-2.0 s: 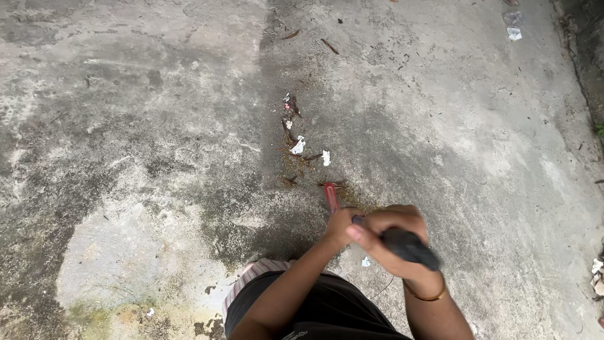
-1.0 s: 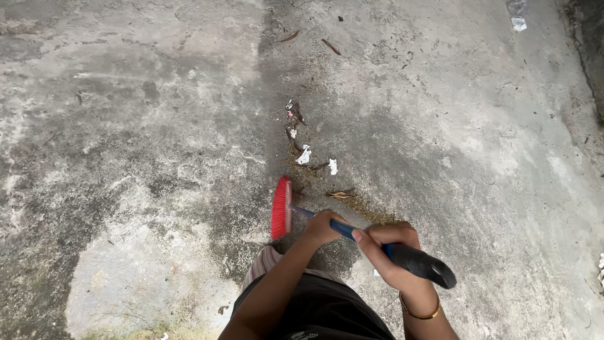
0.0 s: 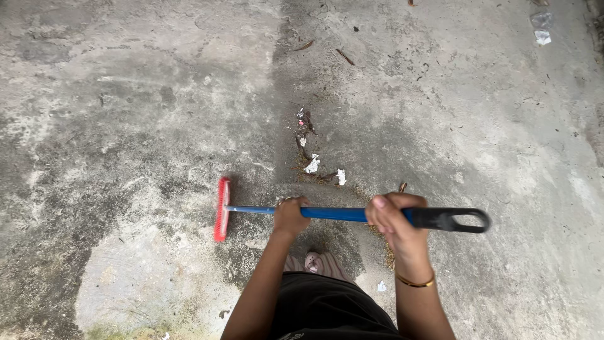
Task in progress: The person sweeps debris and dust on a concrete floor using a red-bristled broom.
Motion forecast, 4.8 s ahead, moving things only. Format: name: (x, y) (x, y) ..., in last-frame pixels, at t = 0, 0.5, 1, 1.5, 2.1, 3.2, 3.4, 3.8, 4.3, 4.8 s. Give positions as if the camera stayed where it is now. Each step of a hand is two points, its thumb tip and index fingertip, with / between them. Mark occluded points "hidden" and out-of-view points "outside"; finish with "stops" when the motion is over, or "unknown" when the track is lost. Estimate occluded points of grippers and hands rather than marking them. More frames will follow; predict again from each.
red-bristled broom with blue handle: (326, 213) (335, 225) (354, 207) (318, 202) (341, 220) (313, 209) (320, 214) (349, 222) (365, 215) (322, 220)
left hand: (305, 214)/(311, 204) (337, 231)/(340, 225) (358, 219)/(366, 219) (313, 197)/(305, 207) (347, 226)/(344, 224) (297, 215)/(295, 213) (311, 220)/(310, 215) (358, 229)/(359, 223) (370, 209)/(360, 217) (304, 228)/(306, 222)
right hand: (379, 199)/(393, 225) (347, 224)/(376, 247) (310, 236)/(342, 247) (369, 183)/(384, 208) (354, 218)/(382, 238) (355, 192)/(371, 214) (348, 203)/(372, 224) (333, 232)/(358, 246) (386, 221)/(417, 239) (360, 206)/(378, 227)

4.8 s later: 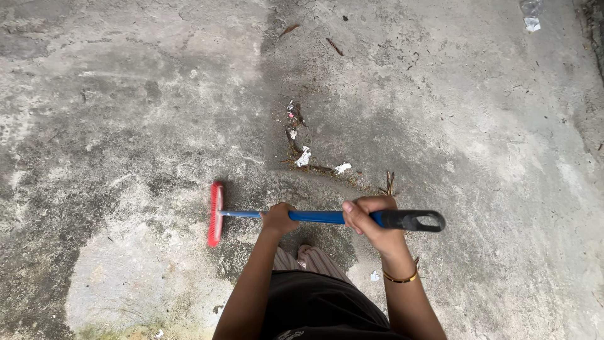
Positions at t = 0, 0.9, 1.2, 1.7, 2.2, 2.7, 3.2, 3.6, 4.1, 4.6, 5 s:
red-bristled broom with blue handle: (311, 216) (346, 219) (372, 174) (300, 177) (340, 181) (363, 166) (306, 167) (334, 176) (364, 191) (308, 164) (308, 176)
debris pile of paper scraps, twigs and dust: (307, 163) (307, 163) (307, 163) (307, 163) (337, 147) (388, 153) stops
left hand: (295, 222)/(297, 216) (379, 210)/(372, 206) (375, 172)/(361, 180) (290, 178)/(287, 174) (347, 193)/(346, 185) (376, 170)/(367, 174) (288, 179)/(287, 172) (338, 192)/(337, 182) (336, 181)/(342, 185) (297, 168)/(291, 171) (315, 189)/(312, 181)
right hand: (347, 205)/(365, 227) (313, 212)/(346, 226) (414, 178)/(439, 197) (339, 151)/(348, 180) (319, 176)/(345, 194) (376, 149)/(406, 172) (345, 140)/(358, 162) (334, 172)/(364, 188) (334, 175)/(363, 188) (356, 135)/(370, 159) (314, 169)/(344, 184)

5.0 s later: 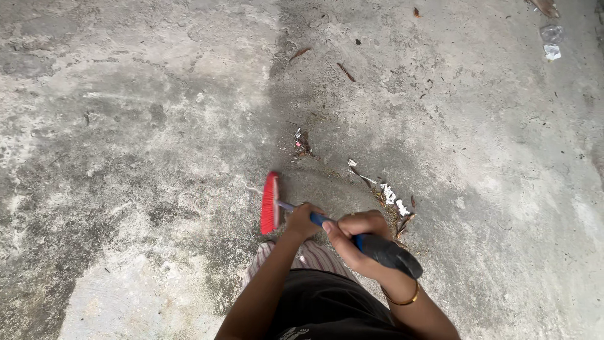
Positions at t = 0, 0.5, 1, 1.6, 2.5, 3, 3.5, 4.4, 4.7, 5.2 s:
red-bristled broom with blue handle: (319, 219) (332, 251) (358, 215) (334, 225) (375, 222) (319, 223) (361, 238) (396, 203) (369, 196) (337, 206)
left hand: (325, 225)/(322, 216) (365, 237)/(366, 236) (345, 209)/(334, 217) (340, 229)/(337, 224) (363, 214)/(350, 221) (314, 224)/(314, 217) (354, 222)/(348, 217) (386, 199)/(372, 206) (355, 191)/(346, 198) (331, 211)/(336, 207)
right hand: (328, 227)/(359, 245) (310, 241)/(336, 255) (424, 210)/(444, 238) (347, 231)/(374, 256) (427, 223)/(444, 250) (342, 224)/(365, 247) (338, 228)/(365, 249) (370, 199)/(397, 215) (451, 200)/(458, 210) (365, 191)/(380, 218)

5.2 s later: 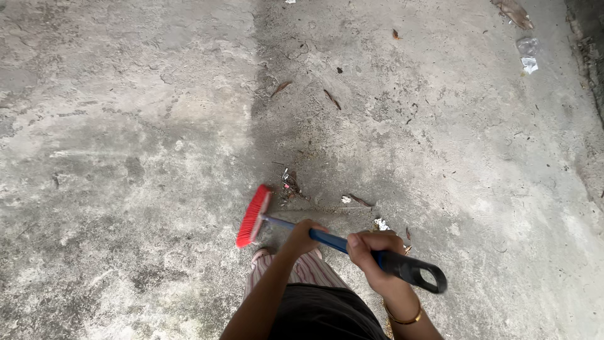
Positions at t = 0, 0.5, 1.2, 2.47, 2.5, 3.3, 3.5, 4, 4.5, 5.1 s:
red-bristled broom with blue handle: (326, 238) (357, 216) (308, 229) (367, 222) (363, 222) (347, 230) (335, 255) (365, 225) (312, 235) (349, 238)
debris pile of paper scraps, twigs and dust: (382, 225) (367, 196) (407, 246) stops
left hand: (321, 236)/(327, 231) (367, 222)/(367, 215) (288, 233)/(284, 233) (352, 218)/(347, 215) (345, 219)/(341, 213) (360, 233)/(363, 214) (364, 233)/(369, 222) (356, 213)/(345, 226) (315, 235)/(311, 231) (347, 251)/(358, 237)
right hand: (350, 238)/(368, 265) (329, 228)/(357, 245) (369, 218)/(378, 239) (423, 228)/(447, 251) (426, 221)/(445, 247) (330, 251)/(350, 265) (309, 249)/(331, 262) (418, 241)/(447, 256) (328, 250)/(351, 265) (296, 274)/(317, 277)

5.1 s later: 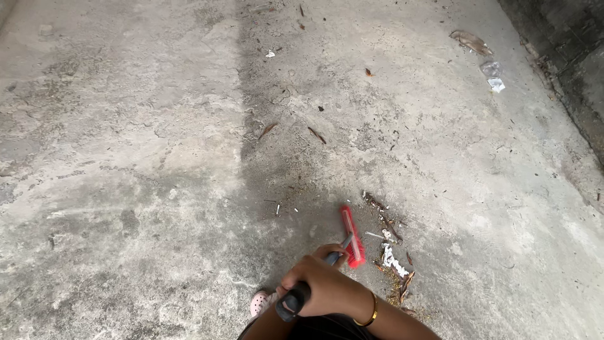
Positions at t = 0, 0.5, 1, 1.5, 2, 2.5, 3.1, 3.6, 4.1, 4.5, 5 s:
red-bristled broom with blue handle: (331, 258) (345, 242) (315, 262) (336, 268) (345, 251) (346, 228) (311, 233) (347, 225) (344, 221) (305, 232) (347, 236)
left hand: (333, 272)/(344, 259) (335, 243)/(330, 247) (311, 271)/(306, 267) (349, 257)/(349, 258) (342, 246)/(337, 251) (343, 235)/(334, 239) (306, 237)/(304, 239) (362, 238)/(359, 233) (338, 228)/(333, 232) (290, 246)/(295, 240) (350, 223)/(354, 218)
right hand: (282, 294)/(301, 295) (377, 239)/(402, 253) (324, 247)/(340, 269) (303, 264)/(332, 275) (311, 254)/(337, 255) (377, 225)/(386, 230) (329, 214)/(351, 232) (323, 223)/(348, 231) (374, 195)/(394, 217) (331, 199)/(335, 222) (317, 207)/(333, 226)

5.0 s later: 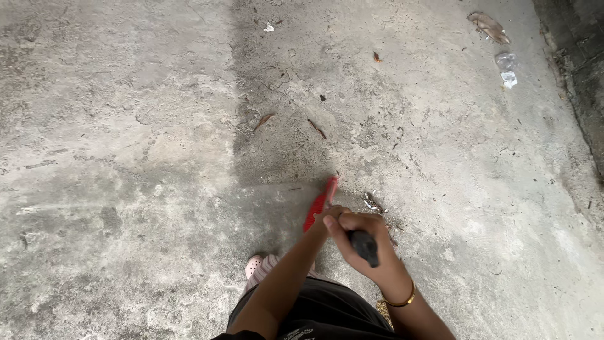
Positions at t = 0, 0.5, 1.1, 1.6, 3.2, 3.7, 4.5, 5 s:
red-bristled broom with blue handle: (357, 238) (368, 217) (318, 224) (338, 226) (345, 239) (318, 216) (334, 238) (353, 222)
left hand: (355, 215)/(360, 209) (355, 213)/(349, 218) (323, 227)/(322, 224) (352, 235)/(352, 230) (306, 234)/(312, 239) (300, 215)/(299, 211) (348, 212)/(345, 220) (355, 221)/(345, 228)
right hand: (332, 219)/(350, 242) (407, 213)/(422, 239) (331, 230)/(363, 247) (292, 262)/(323, 264) (313, 239)/(344, 247) (359, 198)/(382, 219) (307, 224)/(334, 236) (358, 228)/(381, 243)

